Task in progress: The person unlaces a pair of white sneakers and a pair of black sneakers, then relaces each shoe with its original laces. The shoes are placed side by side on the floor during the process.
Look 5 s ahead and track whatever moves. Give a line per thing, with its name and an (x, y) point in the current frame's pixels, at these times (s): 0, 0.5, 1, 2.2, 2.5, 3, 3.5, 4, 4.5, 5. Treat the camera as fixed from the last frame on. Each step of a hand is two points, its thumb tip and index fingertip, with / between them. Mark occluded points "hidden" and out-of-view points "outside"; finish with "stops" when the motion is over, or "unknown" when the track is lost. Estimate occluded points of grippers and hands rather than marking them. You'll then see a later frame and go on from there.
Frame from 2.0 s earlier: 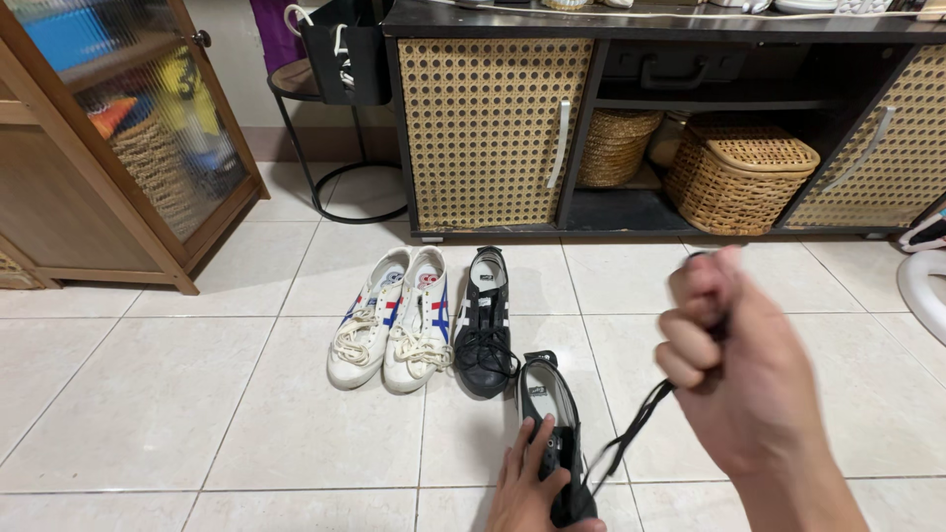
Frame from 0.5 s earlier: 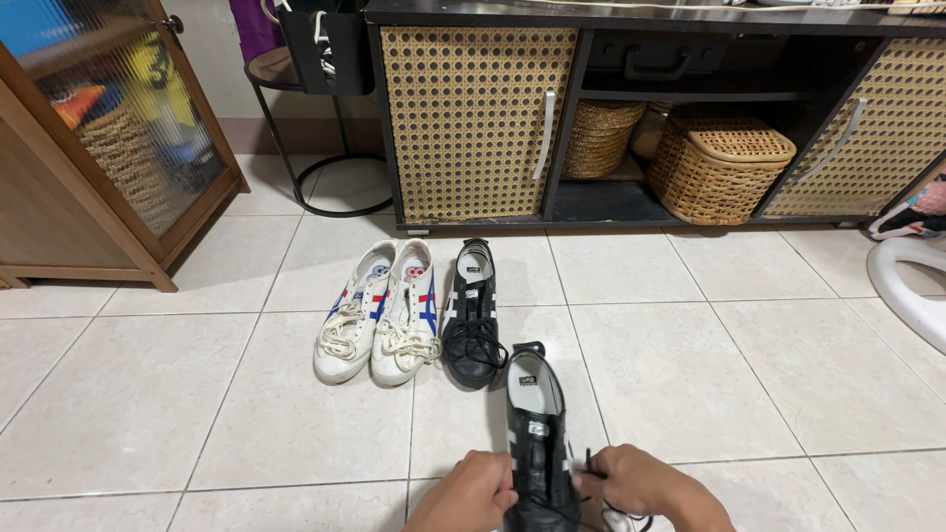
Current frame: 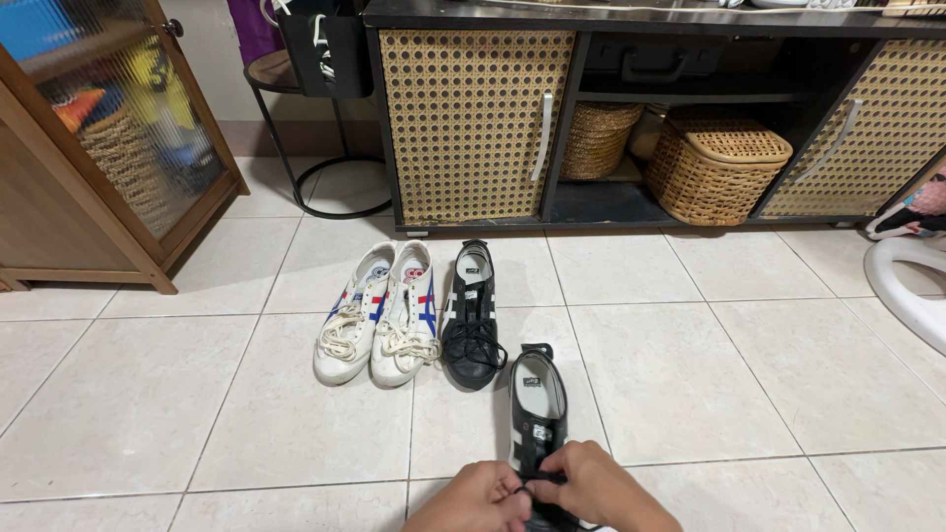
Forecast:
black sneaker with white stripes: (538, 436) (544, 443) (539, 440) (534, 444) (534, 444) (553, 385) (529, 312) stops
black shoelace: (547, 489) (605, 497) (583, 494) (520, 408) (458, 382) (441, 413) (471, 408) (508, 398) (502, 398) (496, 386)
left hand: (532, 501)/(522, 505) (458, 471)/(462, 426) (544, 531)/(535, 504) (480, 348)/(508, 364) (409, 319)/(426, 347) (405, 344)/(416, 368) (443, 340)/(451, 365) (464, 316)/(478, 335) (492, 380)/(508, 383) (479, 366)/(487, 371)
right hand: (543, 489)/(552, 484) (589, 496)/(609, 503) (557, 494)/(571, 501) (506, 420)/(502, 439) (546, 402)/(554, 395) (533, 420)/(596, 385) (527, 338)/(563, 305) (512, 367)/(489, 384) (518, 385)/(509, 365) (525, 388)/(494, 397)

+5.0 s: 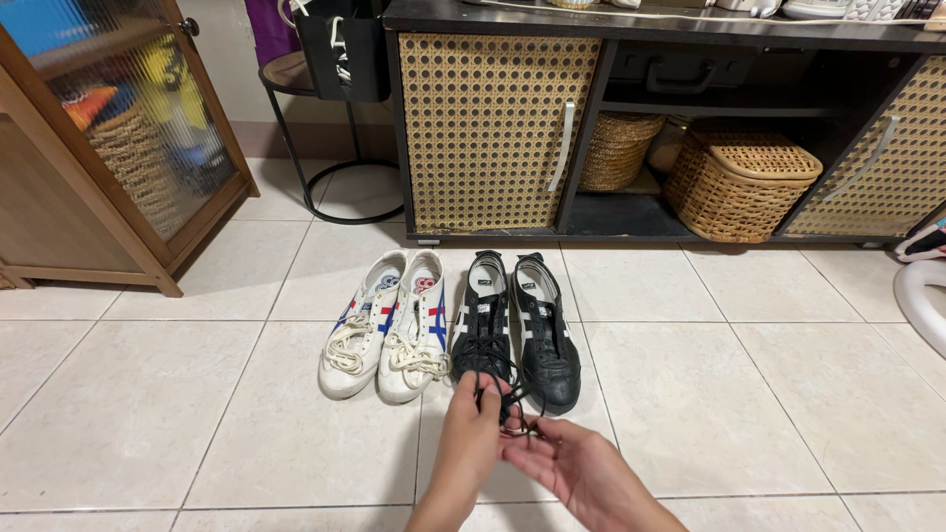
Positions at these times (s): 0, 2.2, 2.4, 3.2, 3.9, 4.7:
black shoelace: (510, 409) (556, 352) stops
white Jordan sneaker: hidden hidden hidden (508, 491) (525, 513) (533, 448)
left hand: (495, 390)/(502, 396) (503, 409)/(518, 422) (511, 412)/(525, 425) (504, 516)/(480, 480) outside/(475, 485) (490, 371)/(493, 386)

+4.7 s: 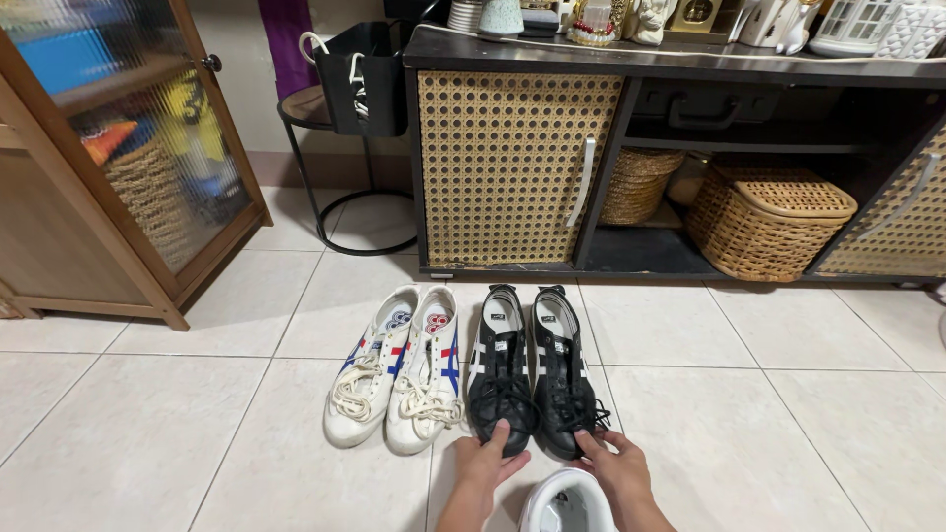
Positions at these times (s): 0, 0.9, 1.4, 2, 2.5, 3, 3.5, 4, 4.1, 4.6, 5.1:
white Jordan sneaker: (566, 514) (566, 514) (566, 514) (566, 514) outside outside outside stops
left hand: (504, 418)/(506, 433) (345, 416)/(368, 442) (373, 400)/(383, 421) (426, 432)/(415, 437) outside outside/(527, 521) (529, 489)/(517, 481) (509, 488)/(514, 501) (457, 422)/(463, 457) (471, 511)/(466, 513) outside
right hand: (581, 431)/(588, 436) (420, 437)/(428, 452) (434, 409)/(434, 424) (565, 503)/(591, 498) outside/(575, 497) outside/(545, 518) outside/(548, 524) (635, 463)/(613, 465) (650, 457)/(629, 458) (595, 511)/(612, 497) outside

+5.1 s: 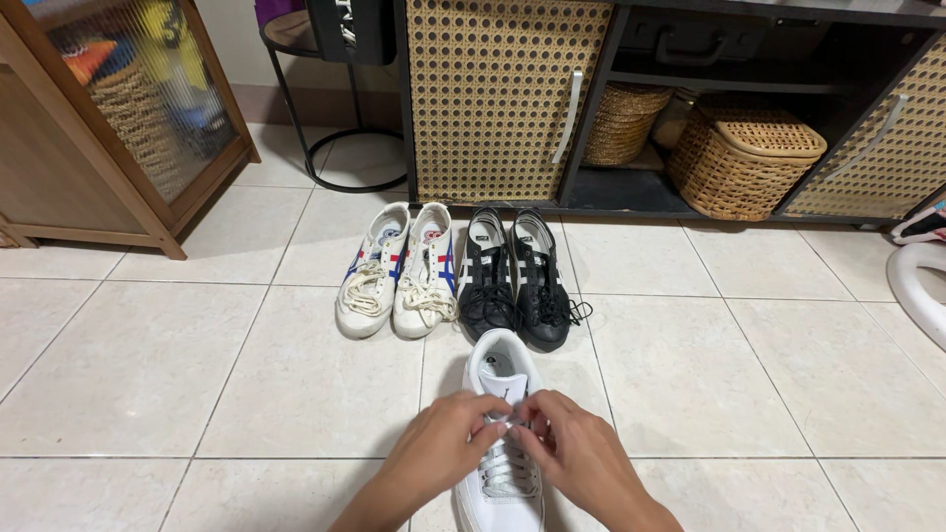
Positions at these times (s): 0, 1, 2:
right hand: (520, 434)/(525, 419) (514, 434)/(521, 433) (528, 461)/(543, 459)

